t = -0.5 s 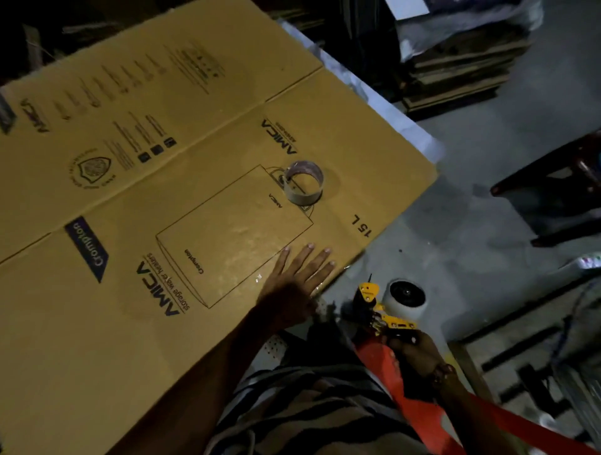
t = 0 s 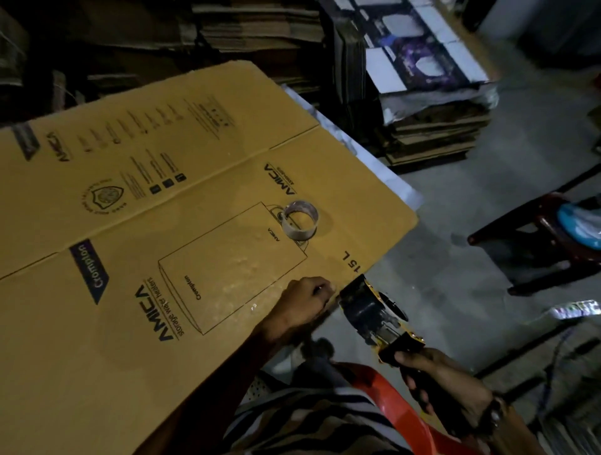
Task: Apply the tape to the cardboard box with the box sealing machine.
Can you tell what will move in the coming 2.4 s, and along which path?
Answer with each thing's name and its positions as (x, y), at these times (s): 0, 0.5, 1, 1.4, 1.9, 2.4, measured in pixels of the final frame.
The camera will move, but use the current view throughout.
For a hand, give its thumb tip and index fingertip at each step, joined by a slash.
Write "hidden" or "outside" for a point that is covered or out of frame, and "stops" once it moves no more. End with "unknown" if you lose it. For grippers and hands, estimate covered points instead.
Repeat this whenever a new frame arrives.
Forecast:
yellow and black tape dispenser: (383, 324) (304, 262) (247, 218) (214, 194) (203, 194) (204, 199)
left hand: (335, 285)/(334, 295) (280, 224)/(276, 246) (213, 215)/(218, 222) (186, 199)/(189, 211) (182, 209)/(180, 213) (183, 214)/(178, 217)
right hand: (391, 360)/(392, 377) (318, 292)/(320, 300) (282, 232)/(280, 213) (251, 191)/(245, 180) (238, 191)/(231, 179) (237, 192)/(230, 182)

